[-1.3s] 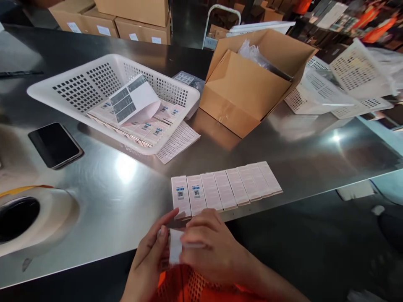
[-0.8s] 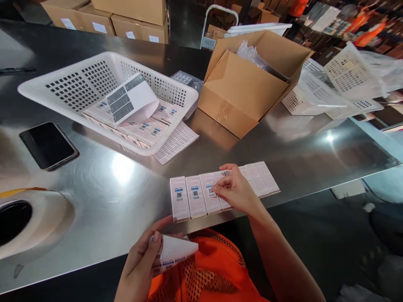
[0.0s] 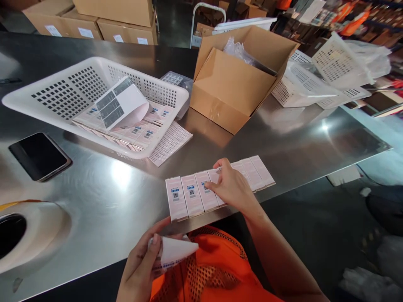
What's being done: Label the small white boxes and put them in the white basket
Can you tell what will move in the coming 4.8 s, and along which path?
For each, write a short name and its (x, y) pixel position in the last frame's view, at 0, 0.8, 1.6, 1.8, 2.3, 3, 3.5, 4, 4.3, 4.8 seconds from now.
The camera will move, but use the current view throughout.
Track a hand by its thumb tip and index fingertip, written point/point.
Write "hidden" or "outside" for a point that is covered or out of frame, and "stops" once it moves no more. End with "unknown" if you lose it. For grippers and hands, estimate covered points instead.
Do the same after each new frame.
QR code sticker sheet: (174, 253) (184, 247) (184, 245) (184, 244) (185, 242) (199, 217) (217, 218) (215, 225) (212, 234) (204, 237)
left hand: (161, 228)/(164, 219) (170, 221)/(181, 207) (174, 227)/(173, 212) (173, 225)/(173, 212) (175, 224)/(175, 210) (185, 222)/(185, 204) (203, 222)/(203, 216) (205, 220)/(193, 230) (204, 225)/(190, 237) (196, 229)/(182, 241)
right hand: (210, 183)/(216, 170) (194, 234)/(181, 237) (221, 180)/(229, 167) (221, 180)/(228, 167) (221, 180)/(227, 166) (208, 230)/(207, 211) (231, 218)/(229, 209) (248, 218)/(250, 223) (245, 176)/(243, 164) (235, 176)/(238, 163)

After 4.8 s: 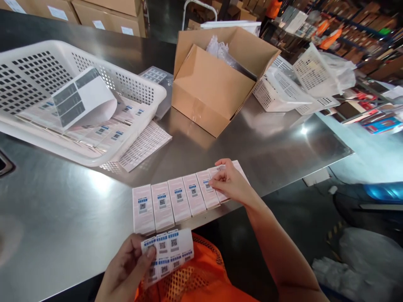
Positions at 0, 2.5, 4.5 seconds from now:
QR code sticker sheet: (168, 253) (182, 249) (191, 243)
left hand: (159, 246)/(144, 259) (177, 239)/(160, 252) (187, 234)/(172, 246)
right hand: (210, 182)/(215, 167) (221, 179)/(231, 167) (206, 211)/(206, 196)

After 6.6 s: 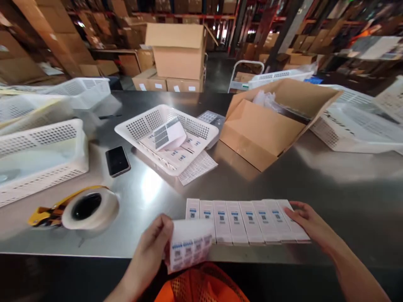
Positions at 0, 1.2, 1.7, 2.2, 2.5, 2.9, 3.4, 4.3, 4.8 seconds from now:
QR code sticker sheet: (190, 243) hidden (142, 217) (156, 191) (160, 179) (164, 183) stops
small white box: (193, 211) (193, 211) (193, 211) (193, 211) (193, 211) (181, 222) (176, 228) (186, 228) (188, 229)
small white box: (207, 213) (207, 213) (207, 213) (207, 213) (207, 213) (193, 221) (197, 227) stops
small white box: (222, 221) (222, 221) (222, 221) (222, 221) (222, 221) (218, 223) (212, 225) stops
small white box: (251, 221) (251, 221) (251, 221) (251, 221) (251, 221) hidden hidden (243, 226) (250, 223)
right hand: (282, 208)/(288, 205) (292, 201)/(291, 203) (289, 204)/(288, 208) unknown

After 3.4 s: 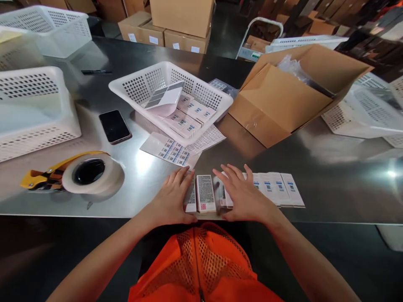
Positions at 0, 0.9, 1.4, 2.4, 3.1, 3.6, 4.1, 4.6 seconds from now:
small white box: (190, 195) (199, 195) (200, 196) (199, 195) (198, 196) (194, 196) (191, 196) (219, 183)
small white box: (205, 193) (205, 193) (205, 193) (205, 193) (205, 193) (205, 193) (209, 194) (234, 182)
small white box: (222, 193) (224, 194) (224, 194) (224, 194) (224, 194) (224, 194) (222, 194) (248, 183)
small white box: (247, 191) (247, 191) (247, 191) (247, 191) (247, 191) (247, 191) (242, 193) (261, 186)
small white box: hidden (252, 194) (260, 192) (260, 192) (260, 192) (260, 192) (256, 192) (276, 187)
small white box: (267, 188) (267, 190) (268, 191) (270, 193) (270, 193) (270, 193) (271, 192) (291, 188)
small white box: (280, 189) (280, 189) (280, 189) (281, 194) (286, 192) (277, 193) (281, 193) (302, 191)
small white box: (292, 190) (292, 190) (292, 190) hidden (300, 195) (294, 195) (280, 193) (316, 193)
left hand: (194, 218)/(195, 173) (201, 209)/(206, 177) (203, 208)/(208, 177) (201, 210)/(194, 176) (200, 213)/(197, 181) unknown
right hand: (218, 212)/(211, 171) (248, 214)/(236, 173) (258, 210)/(253, 173) (279, 214)/(266, 173) (294, 210)/(286, 173) (306, 213)/(291, 176) (285, 213)/(279, 186) (301, 194)/(298, 175)

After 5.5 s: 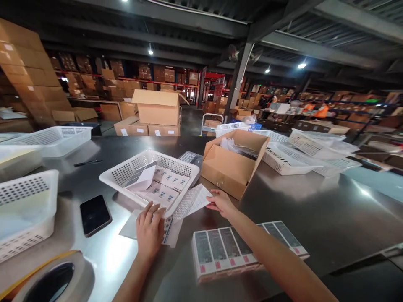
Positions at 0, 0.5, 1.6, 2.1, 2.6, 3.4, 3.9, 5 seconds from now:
sheet of small text labels: (192, 201) (214, 225) outside outside outside outside outside outside
left hand: (160, 216)/(165, 209) (188, 232)/(187, 208) (214, 281)/(204, 293) (215, 281)/(203, 292) (204, 272)/(192, 286) (199, 280)/(188, 291) (198, 277)/(188, 289) (198, 285)/(195, 289)
right hand: (207, 191)/(207, 192) (243, 233)/(244, 220) (214, 287)/(215, 286) (214, 283)/(209, 290) (214, 280)/(212, 285) (204, 255)/(208, 266) (207, 256)/(209, 266) (203, 281)/(201, 284)

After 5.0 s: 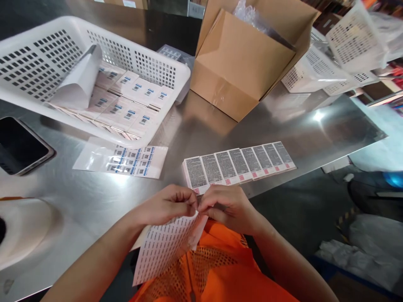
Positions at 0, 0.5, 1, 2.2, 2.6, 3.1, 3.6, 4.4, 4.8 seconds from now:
sheet of small text labels: (167, 244) (166, 245) (166, 246) (166, 247) (167, 245) (168, 244) (168, 246) (165, 251) (161, 254)
left hand: (195, 211)/(192, 214) (194, 208)/(191, 213) (194, 210)/(190, 215) (195, 209)/(191, 215) (194, 208)/(191, 214) (194, 209)/(191, 215) (194, 207)/(190, 213) (198, 219)/(194, 222) (197, 224)/(195, 226)
right hand: (202, 209)/(199, 213) (202, 208)/(196, 213) (201, 209)/(197, 212) (218, 197)/(217, 199) (218, 175)/(222, 184) (215, 177)/(219, 185) (215, 196)/(218, 187) (203, 217)/(199, 219) (206, 224)/(199, 231)

